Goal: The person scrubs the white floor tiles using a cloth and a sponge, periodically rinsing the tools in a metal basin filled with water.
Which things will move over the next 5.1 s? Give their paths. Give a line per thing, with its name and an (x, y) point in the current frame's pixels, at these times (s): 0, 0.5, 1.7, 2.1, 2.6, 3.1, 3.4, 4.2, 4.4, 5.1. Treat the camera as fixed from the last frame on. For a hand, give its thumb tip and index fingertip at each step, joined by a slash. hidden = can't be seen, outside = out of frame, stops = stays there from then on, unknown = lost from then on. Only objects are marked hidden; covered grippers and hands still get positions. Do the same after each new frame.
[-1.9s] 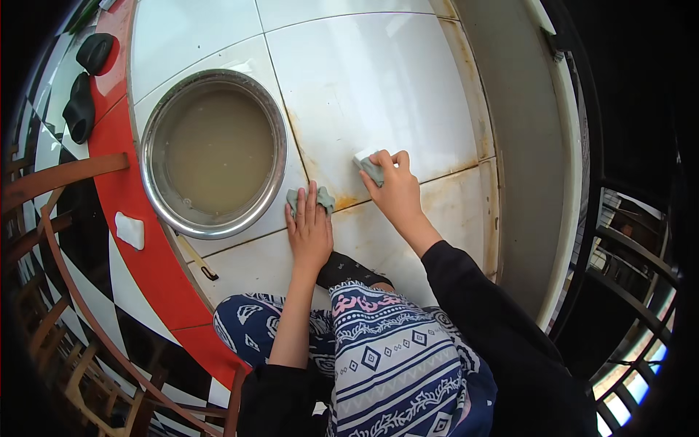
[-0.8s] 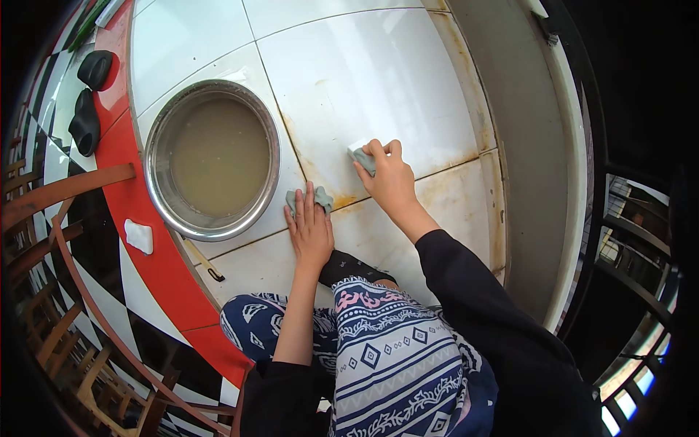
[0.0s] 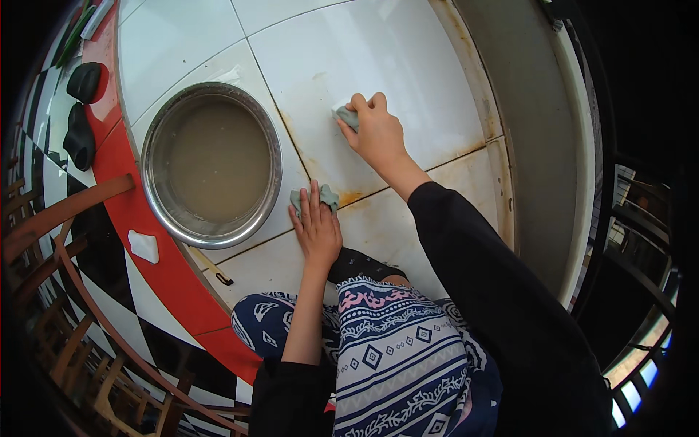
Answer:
white sponge wrapped in green cloth: (346, 116) (380, 172) (394, 184) (368, 119) (364, 90) (370, 99) (400, 168) (421, 145) (424, 149) (407, 154)
left hand: (333, 213)/(324, 203) (336, 211)/(328, 200) (331, 205)/(322, 189) (327, 205)/(316, 189) stops
right hand: (342, 120)/(352, 106) (374, 175)/(383, 161) (385, 184)/(396, 170) (365, 124)/(378, 108) (361, 96)/(374, 82) (366, 103)/(381, 91) (394, 175)/(405, 161) (413, 141)/(429, 129) (434, 135)/(417, 138) (408, 149)/(409, 140)

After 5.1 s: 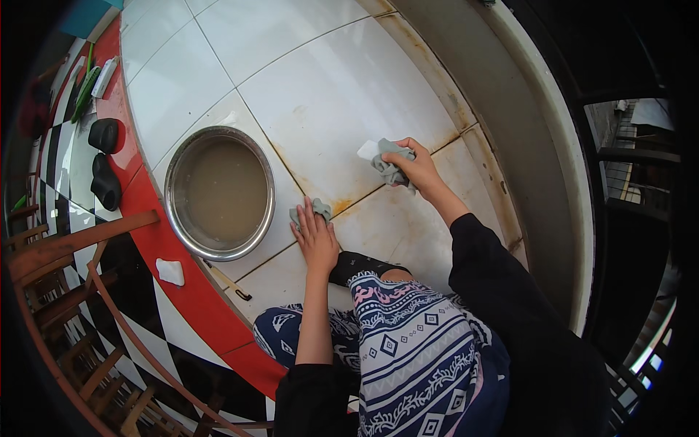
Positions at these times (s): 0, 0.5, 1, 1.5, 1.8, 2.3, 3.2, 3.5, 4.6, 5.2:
white sponge wrapped in green cloth: (386, 158) (359, 136) (363, 141) (372, 165) (344, 133) (332, 122) (365, 171) (331, 127) (323, 114) (337, 103)
right hand: (384, 153)/(386, 146) (357, 142)/(362, 129) (364, 151)/(365, 135) (371, 173)/(374, 158) (345, 140)/(346, 125) (339, 133)/(341, 117) (366, 176)/(367, 160) (334, 136)/(335, 119) (329, 125)/(332, 110) (340, 113)/(343, 97)

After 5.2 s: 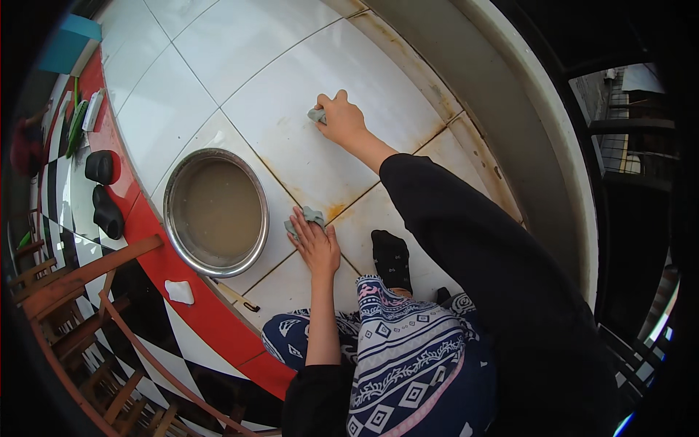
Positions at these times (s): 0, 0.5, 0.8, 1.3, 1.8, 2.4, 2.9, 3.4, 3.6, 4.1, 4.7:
small green cloth: (307, 219) (289, 191) (262, 162) (254, 124) (312, 123) (277, 121) (340, 125) (313, 146) (259, 108) (318, 161) (323, 128)
white sponge wrapped in green cloth: (317, 114) (346, 141) (347, 149) (344, 117) (376, 120) (398, 121) (394, 120) (404, 126) (397, 125) (390, 129) (412, 128)
left hand: (329, 223)/(307, 212) (307, 194)/(294, 186) (276, 161)/(270, 162) (266, 122)/(259, 121) (326, 129)/(319, 120) (278, 122)/(275, 118) (353, 130)/(351, 123) (315, 158)/(321, 150) (263, 118)/(266, 107) (324, 170)/(331, 161) (329, 135)/(334, 128)
right hand: (321, 123)/(323, 107) (349, 151)/(349, 134) (350, 157)/(349, 141) (343, 127)/(345, 110) (367, 126)/(374, 110) (389, 126)/(395, 110) (386, 126)/(392, 109) (396, 133)/(401, 115) (389, 132)/(394, 114) (382, 137)/(386, 119) (403, 133)/(409, 115)

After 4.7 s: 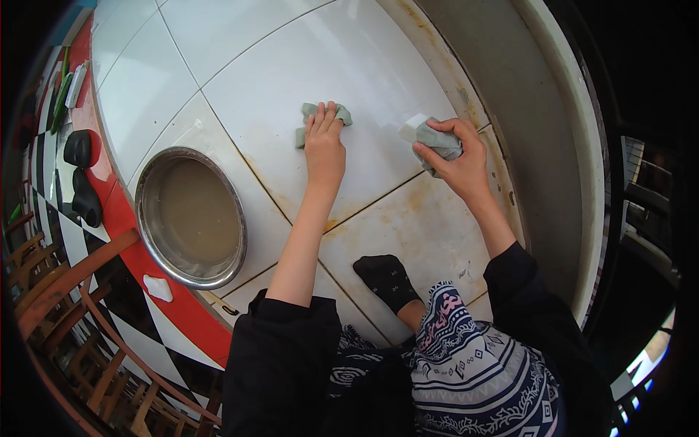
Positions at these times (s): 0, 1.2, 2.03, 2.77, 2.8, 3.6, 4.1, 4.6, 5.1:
small green cloth: (323, 118) (386, 193) (306, 241) (323, 229) (324, 228) (315, 226) (306, 230) stops
white sponge wrapped in green cloth: (433, 140) (435, 147) (238, 190) (221, 210) (220, 212) (213, 185) (347, 140) (379, 184) (395, 194)
left hand: (329, 127)/(337, 120) (399, 207)/(405, 202) (290, 234)/(295, 215) (310, 219)/(319, 205) (309, 219)/(318, 206) (302, 217)/(311, 201) (292, 221)/(299, 204) stops
right hand: (421, 145)/(432, 124) (425, 144)/(438, 130) (239, 204)/(234, 177) (227, 205)/(212, 192) (229, 210)/(214, 197) (195, 164)/(203, 180) (329, 140)/(341, 118) (375, 190)/(379, 174) (393, 200)/(395, 183)

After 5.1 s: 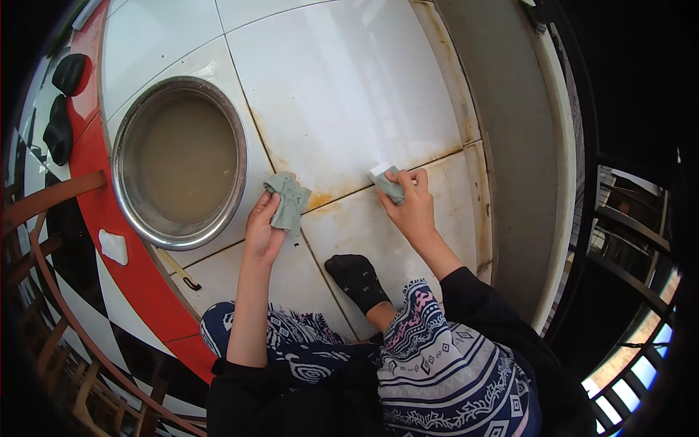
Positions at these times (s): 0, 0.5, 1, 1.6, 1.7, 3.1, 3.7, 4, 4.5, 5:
small green cloth: (287, 201) (288, 206) (283, 209) (287, 204) (288, 204) (281, 210) (282, 209) (282, 209) (285, 203) (274, 208)
white sponge wrapped in green cloth: (388, 182) (388, 187) (383, 187) (383, 180) (373, 156) (361, 123) (364, 128) (372, 162) (390, 181) (379, 168)
right hand: (383, 189)/(390, 172) (383, 189)/(390, 172) (378, 189)/(386, 173) (377, 181)/(384, 164) (369, 166)/(377, 149) (359, 133)/(367, 116) (361, 138)/(369, 118) (371, 174)/(377, 156) (386, 191)/(395, 175) (375, 180)/(383, 164)

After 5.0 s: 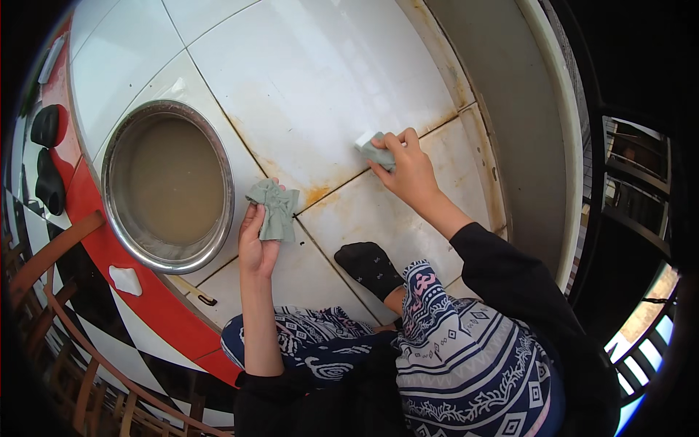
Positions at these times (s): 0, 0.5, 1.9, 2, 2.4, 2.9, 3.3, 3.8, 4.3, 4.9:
small green cloth: (274, 209) (282, 203) (284, 200) (277, 203) (262, 183) (279, 65) (375, 136) (362, 64) (306, 111) (428, 106)
white sponge wrapped in green cloth: (376, 150) (331, 77) (255, 75) (289, 77) (450, 131) (456, 121) (450, 121) (476, 122) (466, 123) (476, 128)
left hand: (260, 200)/(267, 180) (270, 195)/(276, 175) (260, 191)/(274, 172) (251, 197)/(268, 175) (276, 187)/(261, 167) (289, 75)/(287, 59) (379, 150)/(386, 138) (365, 76)/(371, 66) (308, 125)/(314, 116) (430, 119)/(436, 111)
right hand: (374, 162)/(379, 144) (333, 87)/(337, 67) (254, 86)/(260, 62) (267, 79)/(288, 61) (442, 121)/(448, 119) (452, 112)/(455, 110) (445, 110)/(449, 108) (474, 112)/(475, 111) (463, 112)/(465, 112) (474, 116)/(478, 118)

